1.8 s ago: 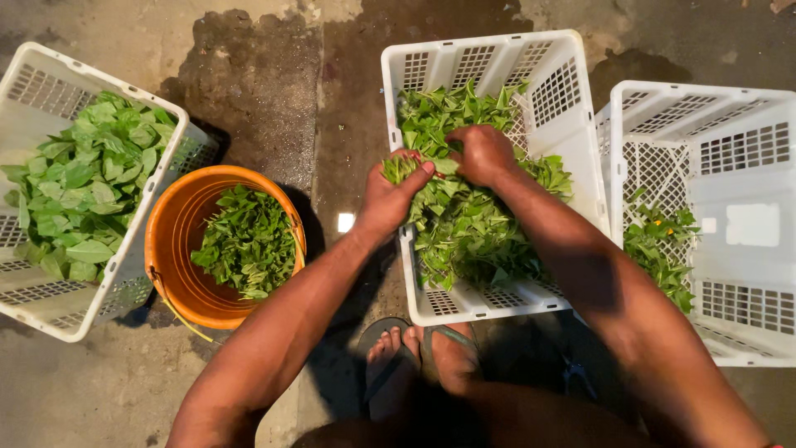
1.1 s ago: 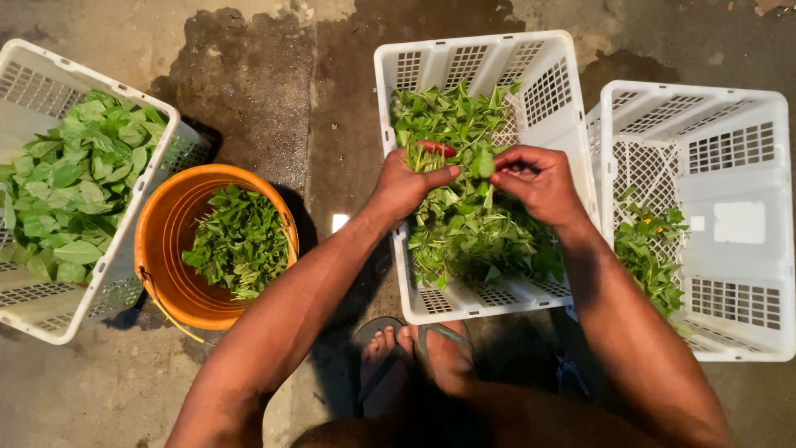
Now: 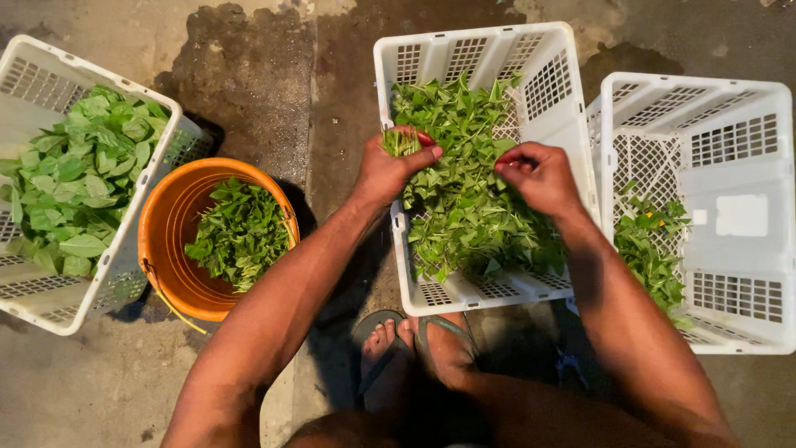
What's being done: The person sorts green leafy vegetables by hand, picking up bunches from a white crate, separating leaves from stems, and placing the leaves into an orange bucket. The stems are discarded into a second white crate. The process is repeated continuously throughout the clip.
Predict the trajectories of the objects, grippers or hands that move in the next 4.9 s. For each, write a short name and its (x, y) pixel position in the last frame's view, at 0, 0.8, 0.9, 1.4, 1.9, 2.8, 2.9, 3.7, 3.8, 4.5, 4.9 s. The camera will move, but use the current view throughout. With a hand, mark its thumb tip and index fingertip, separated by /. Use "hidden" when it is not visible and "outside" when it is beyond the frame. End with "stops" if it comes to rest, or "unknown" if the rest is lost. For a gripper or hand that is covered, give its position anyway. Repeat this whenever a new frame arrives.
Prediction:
bunch of leafy green stems: (405, 147) (420, 139) (414, 140) (430, 148) (431, 149) (448, 151) (448, 155) (429, 162) (427, 160) (429, 158) (420, 150)
left hand: (437, 152)/(429, 143) (445, 145)/(441, 132) (441, 145)/(436, 133) (455, 160)/(456, 139) (456, 160)/(453, 143) (470, 165)/(468, 151) (476, 170)/(475, 156) (453, 172)/(448, 164) (451, 171)/(447, 167) (455, 178)/(451, 152) (446, 168)/(441, 138)
right hand: (498, 167)/(498, 161) (487, 154)/(489, 149) (480, 169)/(493, 168) (489, 157)/(496, 155) (497, 170)/(488, 161) (518, 173)/(519, 167) (518, 176)/(518, 168) (518, 194)/(520, 187) (505, 167)/(506, 160) (505, 150)/(510, 147) (460, 150)/(462, 141)

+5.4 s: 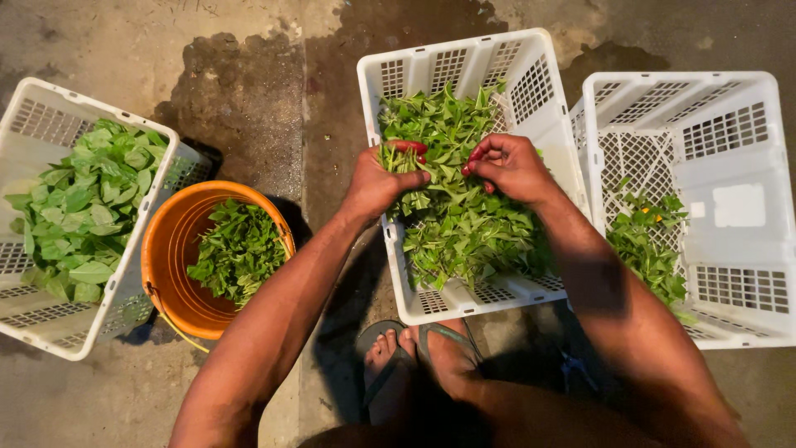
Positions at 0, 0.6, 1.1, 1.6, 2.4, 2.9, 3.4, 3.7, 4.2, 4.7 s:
bunch of leafy green stems: (400, 163) (378, 155) (382, 161) (346, 147) (398, 161) (410, 161) (405, 133) (407, 127) (390, 122) (389, 125)
left hand: (426, 177)/(424, 151) (403, 162)/(398, 133) (407, 168)/(403, 151) (372, 144)/(365, 133) (423, 170)/(418, 155) (436, 167)/(434, 155) (431, 137)/(428, 128) (433, 129)/(428, 122) (416, 122)/(409, 113) (415, 126)/(409, 117)
right hand: (472, 167)/(472, 162) (451, 201)/(454, 189) (442, 169)/(436, 157) (432, 149)/(427, 143) (446, 168)/(444, 151) (451, 162)/(451, 150) (499, 108)/(502, 104) (497, 102)/(497, 103) (506, 100)/(504, 98) (509, 95)/(507, 90)

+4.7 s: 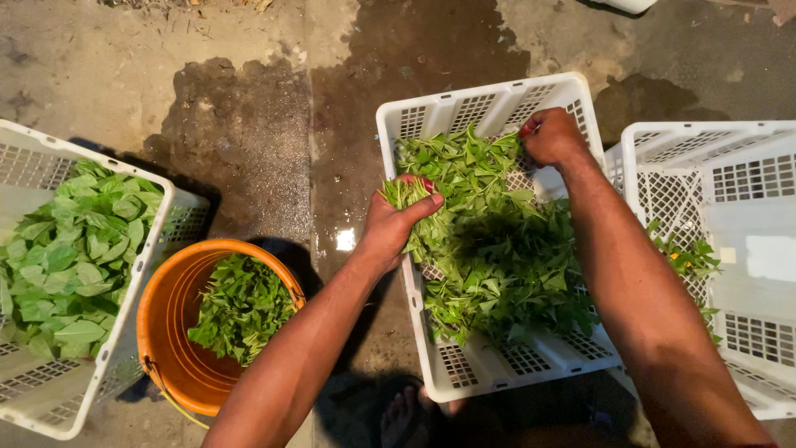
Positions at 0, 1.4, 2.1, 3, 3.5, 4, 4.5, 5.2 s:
bunch of leafy green stems: (410, 198) (454, 222) (437, 225) (441, 241) (435, 239) (434, 241) (450, 233) (448, 241)
small leafy green sprig: (512, 144) (502, 243) hidden hidden hidden hidden hidden hidden
left hand: (439, 200)/(432, 189) (479, 238)/(486, 217) (459, 243)/(457, 221) (469, 252)/(459, 241) (460, 248)/(458, 239) (459, 251)/(457, 241) (466, 239)/(468, 221) (467, 256)/(467, 226)
right hand: (525, 143)/(523, 137) (523, 246)/(510, 238) (536, 228)/(515, 222) (483, 138)/(485, 137) (502, 123)/(504, 124) (460, 149)/(465, 144) (501, 219)/(504, 213) (512, 152)/(508, 138)

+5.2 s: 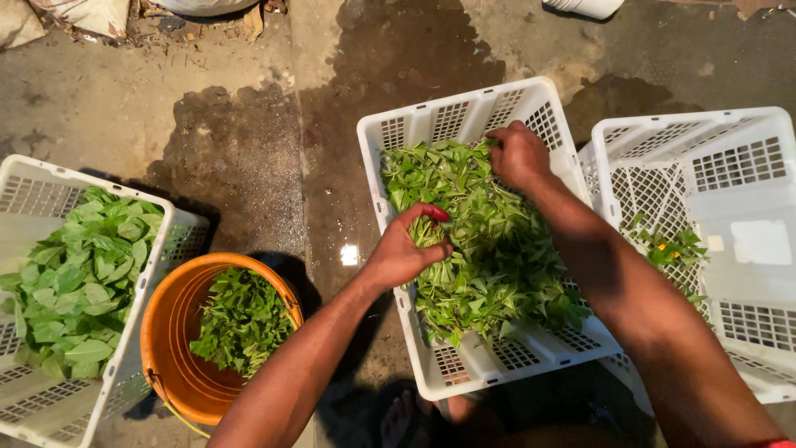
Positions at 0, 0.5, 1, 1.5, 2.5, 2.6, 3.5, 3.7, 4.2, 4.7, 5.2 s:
bunch of leafy green stems: (429, 236) (415, 229) (414, 224) (412, 221) (445, 230) (441, 229) (435, 232) (433, 231) (435, 237) (430, 233) (432, 240)
green sprig with a pointed leaf: hidden hidden hidden hidden (484, 206) (480, 206) (479, 214) (468, 221) (463, 235) hidden hidden
left hand: (449, 249)/(447, 221) (441, 236)/(439, 220) (437, 229)/(435, 215) (436, 228)/(435, 215) (469, 240)/(467, 207) (466, 234)/(464, 208) (458, 239)/(456, 209) (456, 240)/(454, 207) (457, 248)/(461, 227) (452, 242)/(451, 219) (456, 248)/(453, 230)
right hand: (489, 150)/(484, 137) (503, 154)/(504, 149) (466, 225)/(456, 219) (482, 165)/(490, 160) (495, 210)/(486, 192) (493, 210)/(486, 194) (490, 220)/(494, 212) (470, 234)/(472, 224) (474, 248)/(482, 247) (471, 238)/(472, 225) (464, 235)/(464, 226)

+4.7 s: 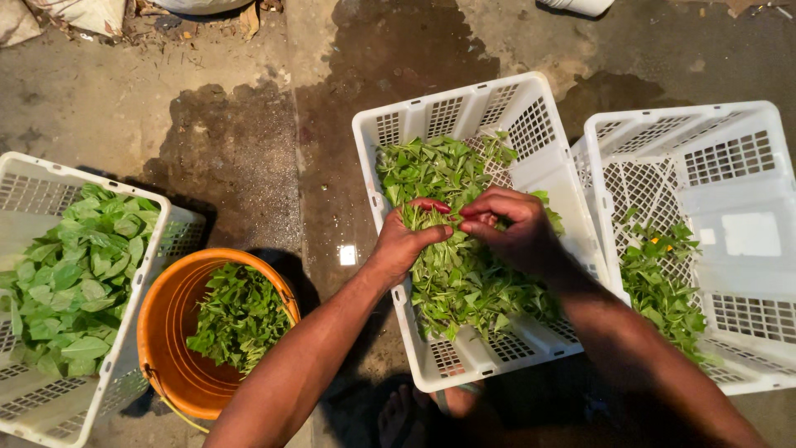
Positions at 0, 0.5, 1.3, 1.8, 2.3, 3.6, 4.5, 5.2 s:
bunch of leafy green stems: (427, 224) (429, 231) (431, 234) (441, 246) (426, 229) (432, 241) (410, 228) (418, 238)
left hand: (448, 233)/(447, 211) (452, 239)/(450, 222) (452, 242)/(450, 213) (460, 259)/(459, 204) (447, 241)/(446, 207) (452, 256)/(444, 211) (433, 231)/(428, 206) (441, 243)/(432, 219)
right hand: (466, 228)/(467, 215) (460, 225)/(460, 217) (474, 222)/(473, 219) (460, 238)/(451, 229) (511, 148)/(511, 139) (453, 214)/(451, 204) (487, 193)/(492, 189) (545, 234)/(540, 226)

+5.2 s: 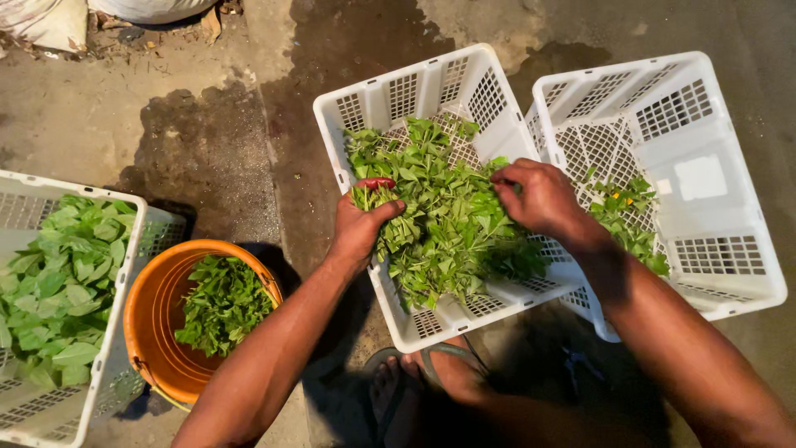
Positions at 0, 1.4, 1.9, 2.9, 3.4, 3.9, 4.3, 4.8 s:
bunch of leafy green stems: (379, 204) (398, 224) (430, 222) (424, 229) (401, 215) (387, 218) (397, 229) (404, 236)
leafy green sprig: hidden hidden hidden hidden hidden (479, 243) (480, 228) (489, 209)
left hand: (401, 206)/(391, 185) (414, 233)/(412, 211) (444, 233)/(440, 180) (445, 242)/(447, 206) (421, 222)/(421, 202) (407, 223)/(404, 202) (413, 239)/(414, 216) (423, 247)/(425, 220)
right hand: (497, 188)/(492, 181) (489, 194)/(486, 190) (449, 208)/(446, 201) (498, 218)/(490, 210) (485, 249)/(473, 231) (487, 251)/(486, 239) (497, 230)/(494, 228) (500, 221)/(503, 224)

